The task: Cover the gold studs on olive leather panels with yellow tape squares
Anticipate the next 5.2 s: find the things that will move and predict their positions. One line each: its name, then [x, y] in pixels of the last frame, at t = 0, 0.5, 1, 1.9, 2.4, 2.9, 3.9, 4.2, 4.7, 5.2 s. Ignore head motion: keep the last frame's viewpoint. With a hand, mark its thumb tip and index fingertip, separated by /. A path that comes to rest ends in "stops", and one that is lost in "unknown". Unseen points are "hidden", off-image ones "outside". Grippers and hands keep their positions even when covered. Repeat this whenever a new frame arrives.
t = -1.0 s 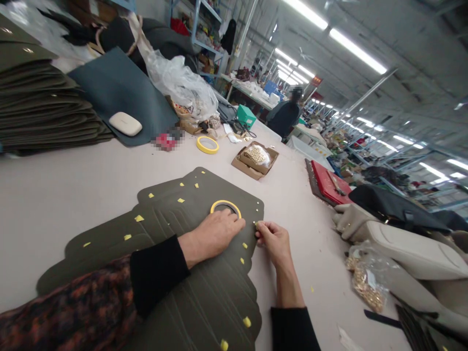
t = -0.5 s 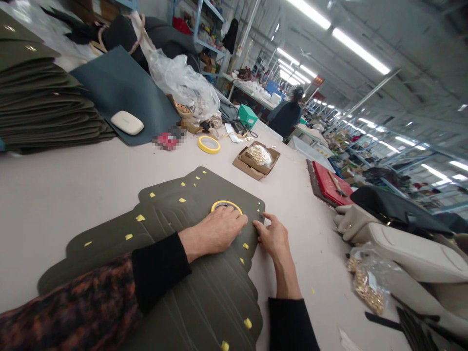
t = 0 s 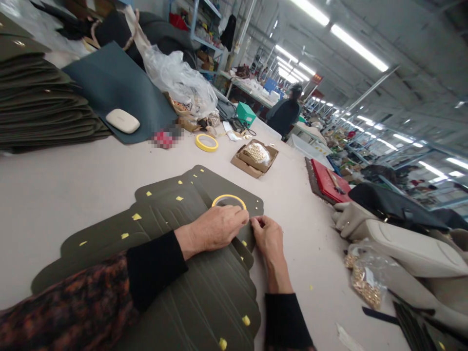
yellow tape roll: [229, 206] [232, 211] [229, 212] [230, 210] [231, 214] [233, 216] [238, 215] [236, 217] [232, 217] [228, 213]
left hand: [242, 225]/[242, 227] [243, 223]/[254, 215] [241, 224]/[243, 223] [241, 228]/[241, 231] [241, 238]/[239, 241] [242, 240]/[238, 243] [247, 226]/[254, 226] [246, 232]/[259, 216] [244, 231]/[243, 235] [238, 228]/[240, 231]
right hand: [253, 220]/[251, 223] [258, 223]/[253, 220] [250, 228]/[244, 227] [249, 228]/[249, 233] [252, 239]/[251, 243] [248, 240]/[246, 243] [253, 243]/[248, 250] [257, 235]/[251, 228] [254, 237]/[248, 236] [260, 229]/[258, 238]

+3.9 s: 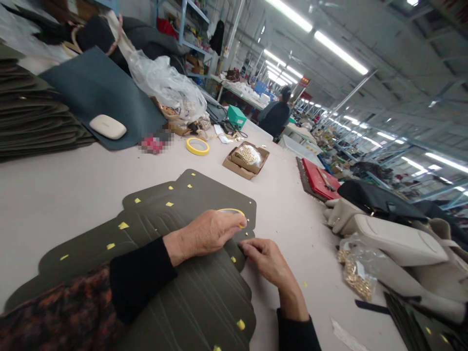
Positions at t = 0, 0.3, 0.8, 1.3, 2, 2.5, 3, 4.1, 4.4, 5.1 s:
yellow tape roll: [230, 217] [227, 220] [224, 220] [220, 215] [218, 214] [221, 217] [225, 218] [215, 212] stops
left hand: [238, 228]/[245, 227] [237, 234]/[250, 217] [236, 233]/[235, 237] [230, 230]/[232, 233] [228, 232]/[229, 235] [233, 232]/[235, 234] [235, 233]/[249, 218] [226, 228]/[228, 232] [226, 229]/[228, 232] [230, 225]/[231, 228]
right hand: [245, 245]/[241, 251] [248, 236]/[243, 230] [246, 238]/[240, 238] [252, 230]/[251, 239] [251, 230]/[251, 225] [247, 233]/[244, 237] [247, 233]/[243, 227] [252, 218]/[251, 223] [248, 218]/[247, 223] [249, 220]/[245, 223]

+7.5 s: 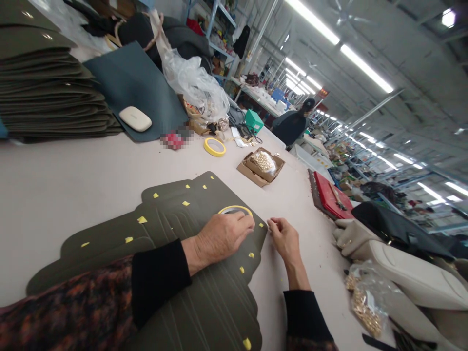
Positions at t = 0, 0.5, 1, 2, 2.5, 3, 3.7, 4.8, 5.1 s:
yellow tape roll: [235, 215] [236, 216] [192, 168] [88, 185] stops
stack of olive leather panels: [183, 267] [186, 254] [175, 288] [151, 322] outside hidden outside hidden hidden
left hand: [251, 229]/[249, 231] [251, 232]/[249, 232] [200, 185]/[212, 170] outside outside unknown
right hand: [267, 222]/[268, 221] [261, 225]/[261, 233] [262, 226]/[261, 234] [221, 209]/[227, 216] [162, 286]/[187, 258] outside/[124, 324] outside/[335, 322] outside/[289, 324] outside/[282, 304]

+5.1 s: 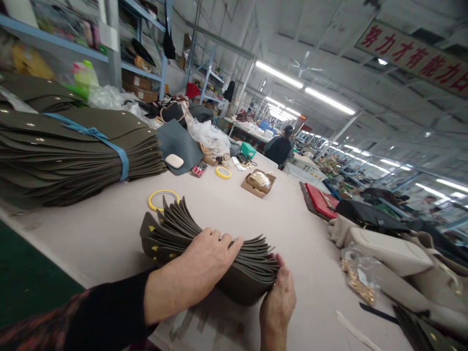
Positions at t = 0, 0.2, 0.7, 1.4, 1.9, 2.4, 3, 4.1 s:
stack of olive leather panels: [211, 255] [207, 251] [202, 247] [197, 249] stops
left hand: [218, 264]/[242, 240] [219, 263]/[242, 239] [224, 257]/[244, 239] [142, 218]/[149, 204] [150, 222]/[152, 224] [150, 230]/[154, 224] [137, 223]/[151, 209] [151, 233]/[157, 217]
right hand: [287, 266]/[280, 254] [285, 263]/[277, 248] [264, 271]/[280, 239] [227, 267]/[228, 232] [226, 268]/[228, 233] [228, 265]/[227, 236] [229, 265]/[226, 245] [226, 264]/[228, 242]

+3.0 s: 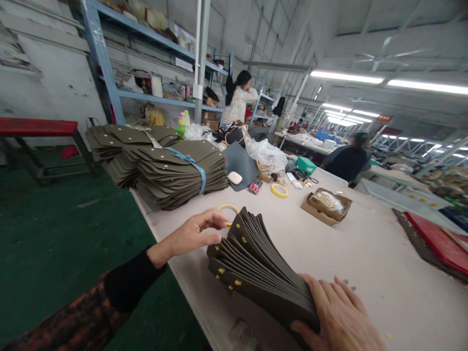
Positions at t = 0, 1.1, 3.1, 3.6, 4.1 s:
stack of olive leather panels: [269, 275] [266, 275] [258, 273] [263, 282] [286, 285]
left hand: [221, 235]/[229, 223] [229, 246]/[233, 231] [232, 244]/[228, 243] [232, 225]/[249, 223] [268, 321]/[297, 252]

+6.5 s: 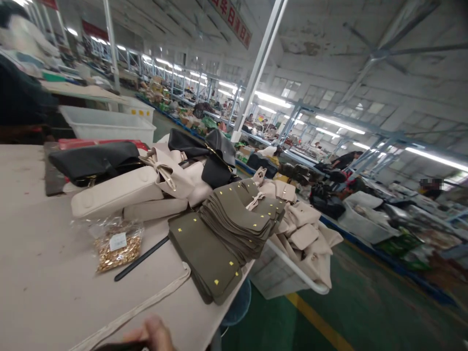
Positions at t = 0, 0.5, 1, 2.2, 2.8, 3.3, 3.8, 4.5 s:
stack of olive leather panels: hidden hidden [209, 309] [216, 250] [217, 255] [217, 252] [215, 249] [224, 249]

